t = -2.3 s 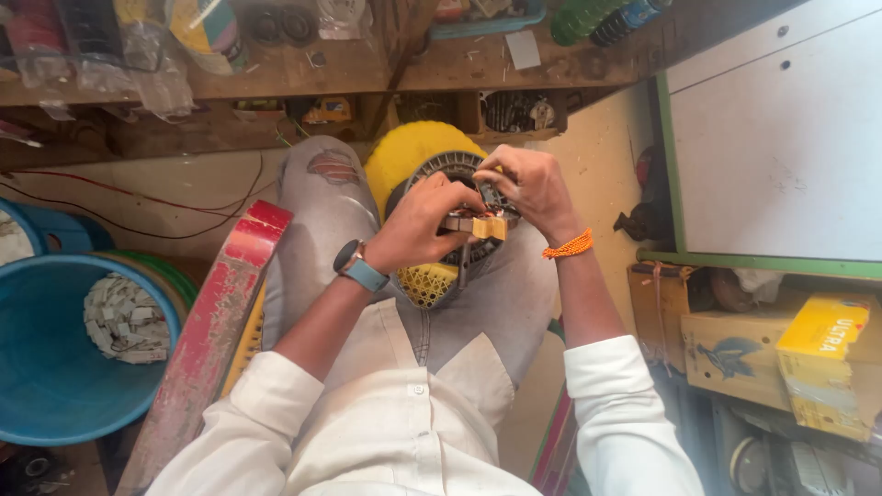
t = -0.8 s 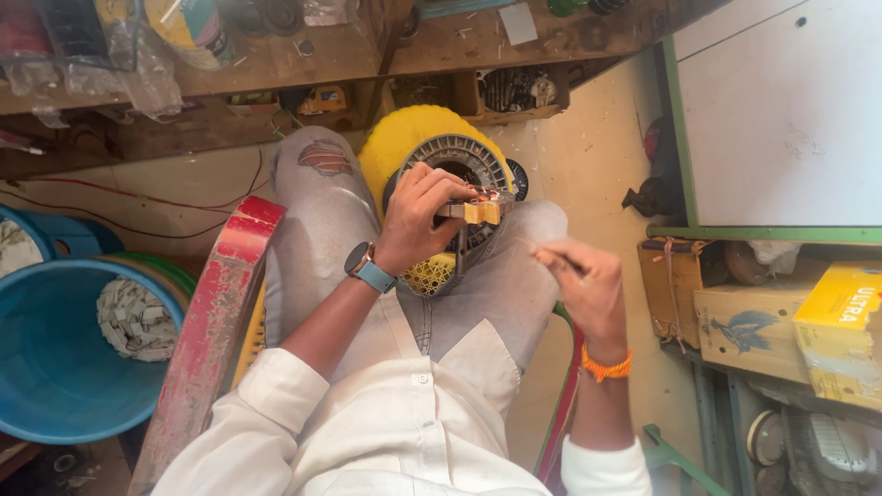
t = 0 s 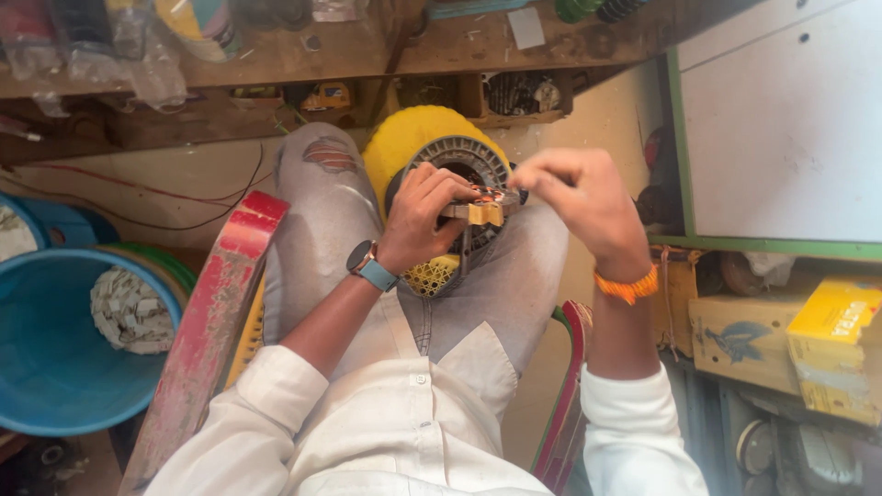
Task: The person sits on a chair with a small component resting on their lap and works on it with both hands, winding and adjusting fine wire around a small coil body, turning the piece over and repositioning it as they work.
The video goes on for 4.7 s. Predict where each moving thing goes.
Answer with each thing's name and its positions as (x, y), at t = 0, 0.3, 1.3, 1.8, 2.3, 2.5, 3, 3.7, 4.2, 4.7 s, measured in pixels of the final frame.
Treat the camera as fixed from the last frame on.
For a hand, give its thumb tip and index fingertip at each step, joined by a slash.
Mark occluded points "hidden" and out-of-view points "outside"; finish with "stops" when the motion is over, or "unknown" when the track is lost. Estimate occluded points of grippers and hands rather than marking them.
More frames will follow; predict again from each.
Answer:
fine copper wire: (506, 186) (472, 151) (463, 244) (527, 216) (473, 166) (470, 168) (469, 222) (482, 210) (475, 239) (502, 255)
left hand: (461, 219)/(472, 197) (463, 224)/(478, 194) (467, 192)/(452, 170) (463, 219)/(476, 198) (467, 212)/(458, 161) (465, 178)/(454, 155) (463, 192)/(453, 172) (473, 205)/(501, 123) (463, 198)/(490, 155) (463, 218)/(478, 188)
right hand: (526, 179)/(520, 186) (479, 132)/(475, 132) (464, 259)/(463, 256) (542, 228)/(545, 222) (475, 154)/(478, 148) (471, 151)/(474, 145) (472, 229)/(482, 221) (488, 217)/(492, 213) (480, 252)/(490, 246) (508, 263)/(511, 261)

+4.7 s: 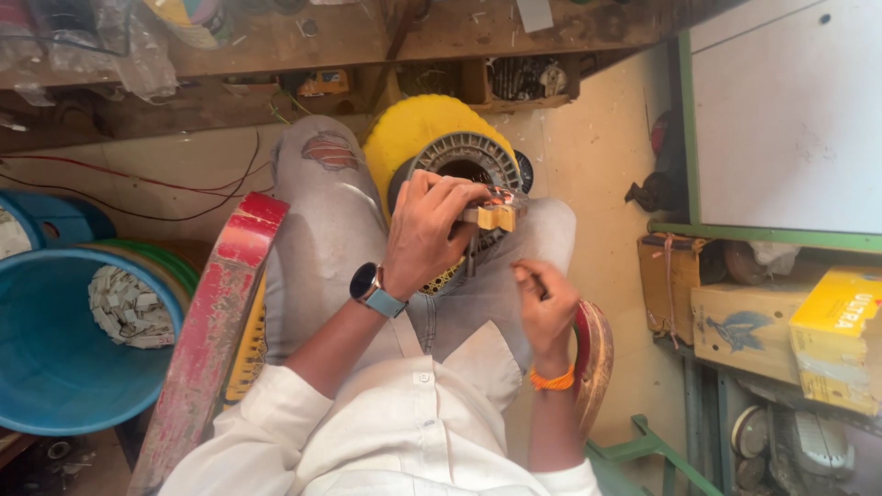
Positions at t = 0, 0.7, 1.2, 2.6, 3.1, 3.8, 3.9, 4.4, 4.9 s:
fine copper wire: (510, 258) (486, 177) (472, 187) (526, 219) (492, 174) (479, 202) (484, 213) (468, 265) (515, 212)
left hand: (470, 222)/(487, 193) (472, 221)/(480, 198) (479, 197)/(487, 167) (478, 225)/(485, 199) (475, 223)/(484, 198) (478, 199)/(477, 173) (474, 198)/(473, 173) (478, 235)/(487, 198) (472, 223)/(483, 201)
right hand: (516, 266)/(519, 263) (487, 157)/(495, 150) (469, 192)/(490, 183) (538, 226)/(540, 225) (497, 159)/(500, 155) (485, 205)/(492, 201) (486, 222)/(496, 219) (467, 274)/(471, 271) (523, 214)/(528, 212)

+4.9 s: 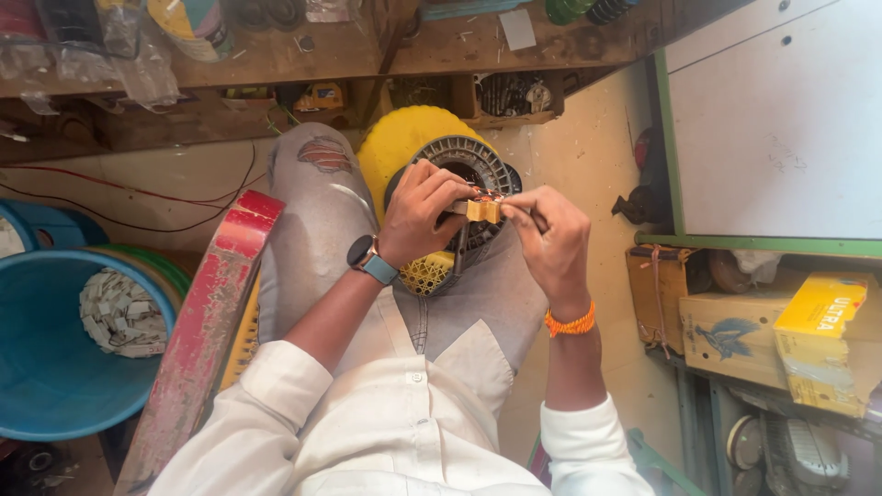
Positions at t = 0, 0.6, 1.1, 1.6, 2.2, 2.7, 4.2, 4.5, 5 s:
fine copper wire: (500, 204) (475, 165) (474, 197) (474, 240) (518, 252) (493, 183) (472, 232) (459, 265) (515, 212)
left hand: (460, 218)/(471, 195) (465, 214)/(460, 145) (459, 191)/(475, 146) (465, 195)/(478, 172) (458, 214)/(476, 188) (457, 216)/(473, 193) (468, 194)/(485, 165) (473, 228)/(482, 173) (462, 217)/(473, 194)
right hand: (508, 206)/(513, 204) (471, 148)/(481, 142) (474, 204)/(488, 199) (480, 249)/(488, 252) (526, 261)/(531, 268) (500, 178)/(508, 177) (477, 239)/(486, 246) (460, 273)/(464, 279) (522, 220)/(529, 217)

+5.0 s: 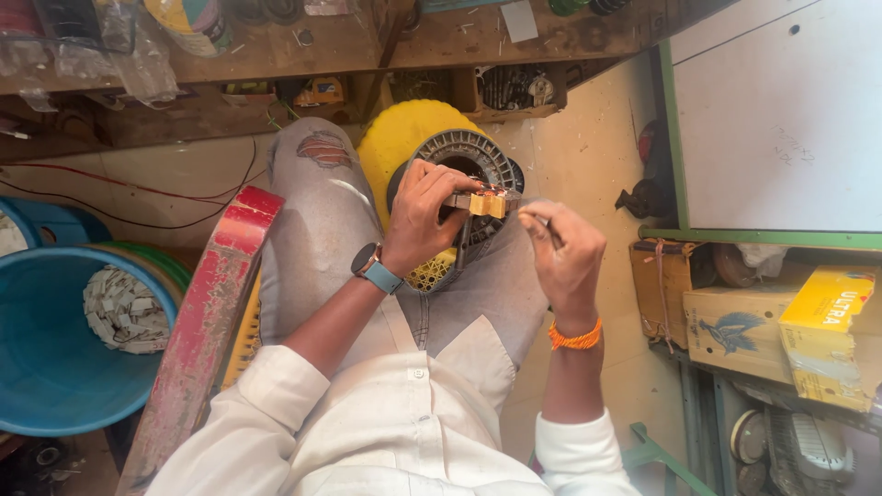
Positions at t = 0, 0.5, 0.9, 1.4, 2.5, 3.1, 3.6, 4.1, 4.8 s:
fine copper wire: (515, 207) (478, 168) (475, 160) (471, 213) (517, 207) (481, 174) (474, 143) (471, 192) (457, 242)
left hand: (462, 212)/(473, 189) (466, 225)/(476, 184) (472, 178)/(471, 125) (466, 188)/(476, 152) (466, 210)/(482, 190) (464, 210)/(479, 189) (461, 154)/(475, 148) (466, 189)/(476, 152) (471, 188)/(478, 162)
right hand: (523, 214)/(530, 212) (483, 147)/(485, 142) (481, 148)/(485, 143) (474, 215)/(483, 213) (528, 212)/(533, 212) (483, 163)/(488, 162) (477, 133)/(487, 128) (479, 196)/(491, 198) (452, 253)/(456, 257)

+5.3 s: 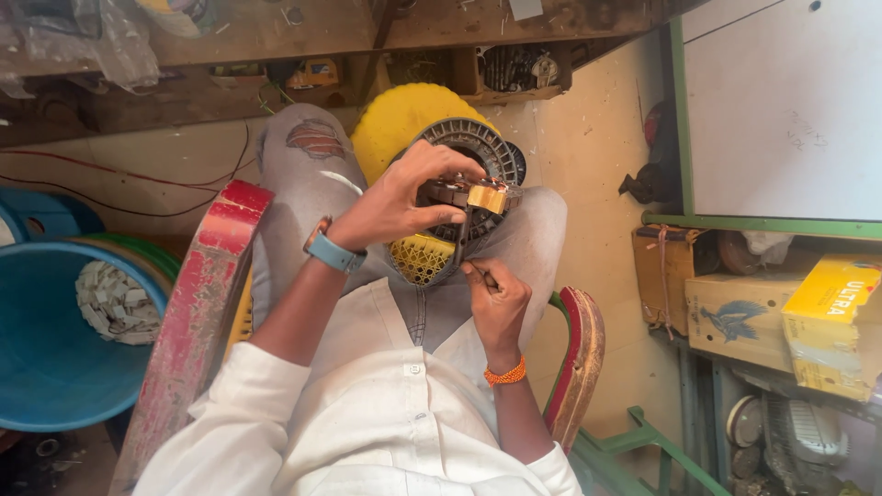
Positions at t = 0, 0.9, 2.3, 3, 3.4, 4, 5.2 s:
fine copper wire: (463, 258) (496, 257) (479, 165) (468, 214) (471, 210) (495, 246) (466, 145)
left hand: (464, 223)/(476, 177) (464, 212)/(479, 182) (474, 172)/(480, 139) (466, 184)/(489, 138) (467, 181)/(485, 136) (462, 207)/(481, 176) (469, 167)/(465, 122)
right hand: (468, 264)/(472, 266) (506, 272)/(502, 265) (491, 155)/(493, 151) (470, 218)/(481, 212) (476, 217)/(484, 211) (499, 253)/(503, 250) (467, 136)/(473, 127)

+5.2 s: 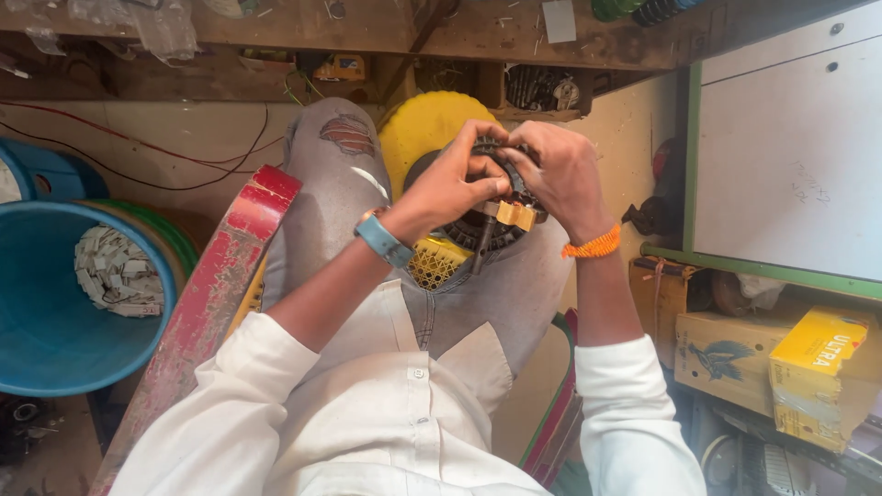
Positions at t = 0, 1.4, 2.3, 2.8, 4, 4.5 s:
fine copper wire: (502, 160) (550, 232) (534, 186) (511, 161) (503, 260) (544, 211)
left hand: (502, 182)/(502, 137) (495, 225)/(520, 201) (506, 218)/(512, 196) (499, 198)/(503, 138) (509, 237)/(519, 188) (494, 220)/(509, 198)
right hand: (504, 151)/(512, 144) (567, 251)/(568, 242) (539, 180)/(542, 173) (507, 150)/(515, 145) (509, 269)/(509, 264) (557, 218)/(561, 212)

